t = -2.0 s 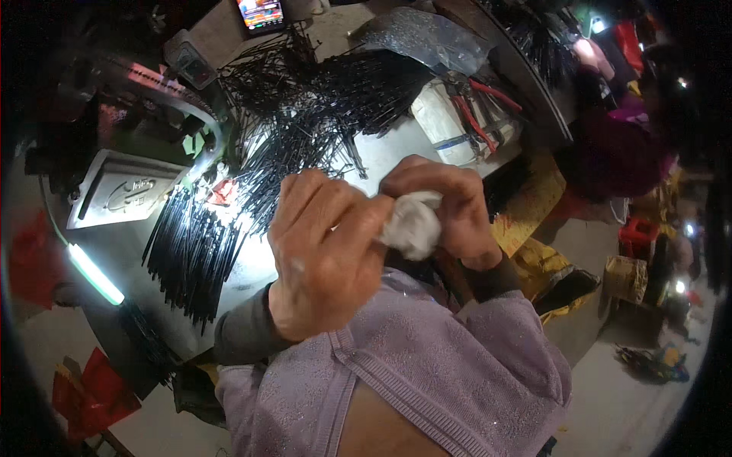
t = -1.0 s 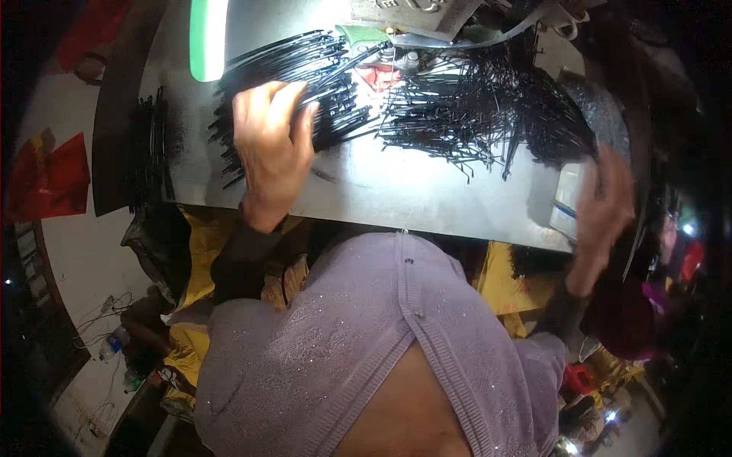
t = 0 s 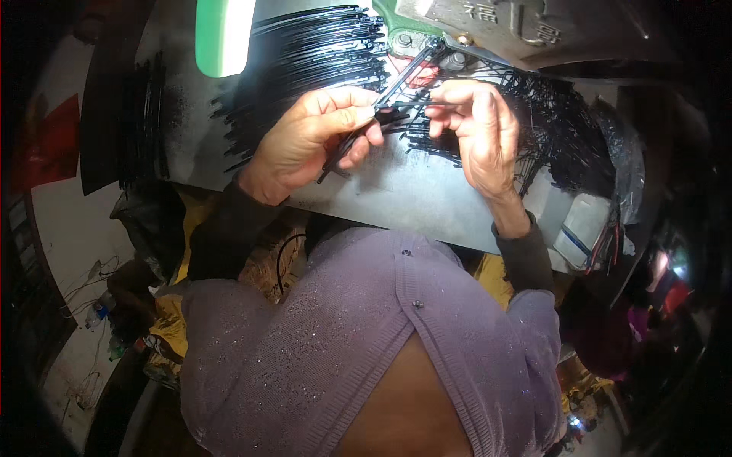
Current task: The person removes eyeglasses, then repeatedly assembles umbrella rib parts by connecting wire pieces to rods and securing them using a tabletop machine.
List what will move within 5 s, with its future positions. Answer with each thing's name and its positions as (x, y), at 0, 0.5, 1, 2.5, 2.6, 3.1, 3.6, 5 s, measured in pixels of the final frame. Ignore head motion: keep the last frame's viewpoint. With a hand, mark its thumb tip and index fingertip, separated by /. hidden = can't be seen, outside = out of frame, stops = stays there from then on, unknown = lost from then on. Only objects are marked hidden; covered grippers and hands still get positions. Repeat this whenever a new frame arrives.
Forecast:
black folding umbrella rib assembly: (379, 103) (370, 101) (377, 98) (422, 37) (422, 37) (444, 43) (448, 107) (389, 119)
left hand: (367, 106)/(384, 111) (359, 101)/(378, 115) (359, 107)/(361, 105) (380, 24)/(400, 29) (380, 24)/(399, 29) (381, 25)/(395, 32) (363, 54)/(379, 59) (427, 72)/(429, 64)
right hand: (486, 92)/(450, 95) (474, 79)/(435, 85) (461, 74)/(425, 70) (519, 70)/(490, 51) (519, 69)/(490, 51) (519, 71)/(500, 62) (525, 142)/(500, 129) (450, 74)/(442, 73)

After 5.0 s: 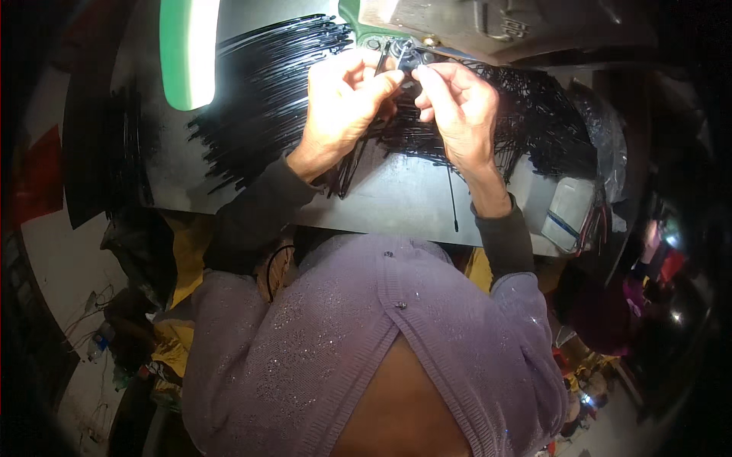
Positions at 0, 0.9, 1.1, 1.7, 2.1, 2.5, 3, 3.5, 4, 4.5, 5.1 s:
black folding umbrella rib assembly: (365, 126) (366, 132) (366, 132) (363, 130) (372, 128) (380, 120) (376, 127) (181, 142) hidden hidden hidden
long thin black wire: (450, 174) (449, 169) (448, 169) (441, 165) (394, 159) (405, 152) (409, 166) hidden hidden hidden hidden
left hand: (398, 75)/(400, 66) (404, 65)/(403, 43) (405, 64)/(404, 41) (401, 66)/(405, 46) (408, 68)/(405, 51) (411, 56)/(402, 45) (412, 59)/(412, 58) (182, 83)/(171, 80) (345, 152)/(344, 144) (324, 158)/(326, 150) (338, 153)/(333, 149)
right hand: (421, 74)/(414, 74) (421, 61)/(413, 58) (420, 62)/(411, 58) (420, 62)/(410, 66) (392, 107)/(385, 138) (400, 91)/(395, 123) (410, 94)/(391, 137) (432, 168)/(429, 144) (424, 144)/(423, 133) (399, 116)/(393, 106) (398, 114)/(397, 103)

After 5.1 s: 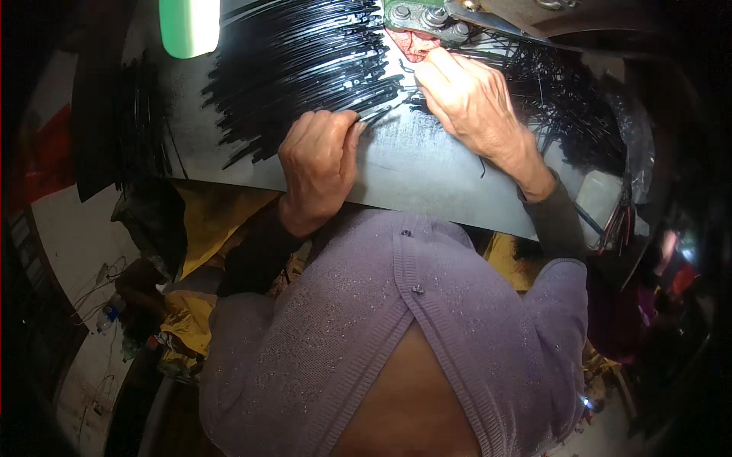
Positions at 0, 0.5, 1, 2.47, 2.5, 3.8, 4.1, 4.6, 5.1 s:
black folding umbrella rib assembly: hidden hidden hidden hidden hidden hidden (333, 98) (333, 95) (339, 73)
short black channel rod: hidden hidden hidden hidden hidden (417, 84) (446, 136) (454, 184) (451, 102)
short thin hooked wire: hidden (427, 80) (477, 86) (449, 29) (448, 28) hidden hidden hidden (432, 79)
left hand: (360, 123)/(355, 118) (362, 123)/(357, 116) (376, 135)/(369, 126) (392, 34)/(423, 11) (393, 31)/(421, 8) (390, 94)/(401, 73) (353, 120)/(354, 107) (352, 99)/(352, 86) (386, 45)/(396, 14)
right hand: (426, 86)/(425, 74) (441, 80)/(433, 66) (471, 97)/(466, 82) (442, 38)/(427, 32) (442, 35)/(428, 29) (442, 48)/(424, 58) (463, 131)/(450, 112) (466, 186)/(466, 181) (429, 100)/(430, 89)

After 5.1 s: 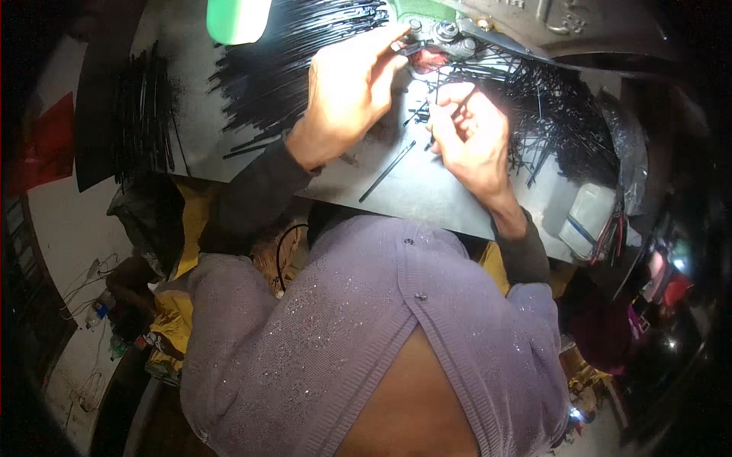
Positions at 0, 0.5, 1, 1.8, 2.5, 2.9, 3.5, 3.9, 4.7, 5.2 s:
black folding umbrella rib assembly: (349, 80) (368, 76) (371, 76) hidden hidden (387, 96) (374, 86) (360, 85) (417, 24) (453, 32)
short black channel rod: (454, 114) (464, 80) (465, 82) (469, 74) (467, 72) (453, 83) (432, 78) (414, 72) hidden hidden
short thin hooked wire: (437, 91) (443, 64) (446, 60) (454, 54) (452, 50) hidden hidden hidden hidden hidden
left hand: (396, 56)/(408, 26) (409, 48)/(420, 28) (403, 49)/(416, 29) (420, 41)/(438, 24) (414, 43)/(433, 25) (401, 76)/(425, 35) (365, 85)/(374, 99) (349, 79)/(347, 98) (383, 9)/(404, 16) (377, 4)/(388, 12)
right hand: (433, 111)/(434, 101) (436, 79)/(437, 70) (440, 78)/(437, 67) (444, 68)/(442, 62) (440, 66)/(439, 63) (452, 64)/(435, 67) (440, 59)/(416, 61) (441, 58)/(411, 58) (510, 43)/(480, 33) (507, 65)/(471, 56)

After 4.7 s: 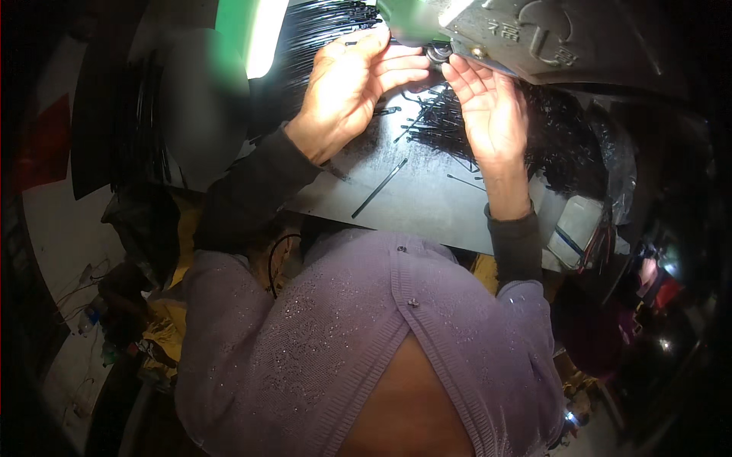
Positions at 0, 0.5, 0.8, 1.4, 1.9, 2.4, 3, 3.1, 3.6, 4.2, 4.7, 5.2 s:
black folding umbrella rib assembly: (417, 43) (452, 53) (447, 113) (434, 198) (411, 184) (412, 164) (400, 153) (389, 149) (380, 131) (376, 133) (382, 131) (386, 126)
long thin black wire: hidden hidden hidden hidden hidden hidden hidden hidden (471, 182) (469, 176) (469, 171) (463, 164)
left hand: (385, 28)/(405, 36) (380, 23)/(390, 31) (396, 66)/(410, 67) (423, 125)/(418, 131) (397, 118)/(397, 116) (418, 116)/(418, 121) (410, 106)/(417, 99) (421, 94)/(431, 75) (429, 82)/(425, 85) (423, 79)/(425, 55) (430, 76)/(433, 58) (436, 71)/(446, 52)
right hand: (507, 64)/(478, 54) (502, 86)/(468, 77) (580, 160)/(579, 150) (570, 157)/(575, 155) (566, 154)/(570, 153) (562, 128)/(571, 132) (496, 106)/(500, 95) (477, 99)/(484, 94) (443, 90)/(439, 88) (442, 80)/(437, 77) (450, 75)/(446, 71) (453, 72)/(447, 69)

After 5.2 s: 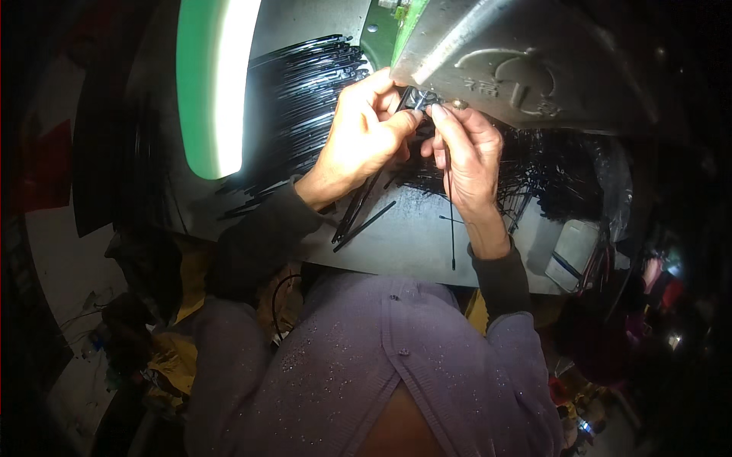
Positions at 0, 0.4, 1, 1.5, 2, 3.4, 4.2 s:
black folding umbrella rib assembly: (372, 175) (359, 175) (386, 174) (397, 173) (400, 172) hidden hidden
long thin black wire: (451, 206) (372, 176) (418, 197) (425, 197) (424, 193) hidden hidden
left hand: (418, 113)/(427, 92) (413, 108)/(419, 91) (426, 100)/(420, 89) (434, 103)/(424, 90) (433, 106)/(424, 94) (258, 94)/(254, 85) (281, 206)/(274, 202)
right hand: (436, 111)/(430, 108) (435, 112)/(419, 135) (423, 133)/(411, 159) (424, 133)/(419, 161) (423, 132)/(421, 159) (455, 195)/(454, 183) (446, 189)/(444, 180)

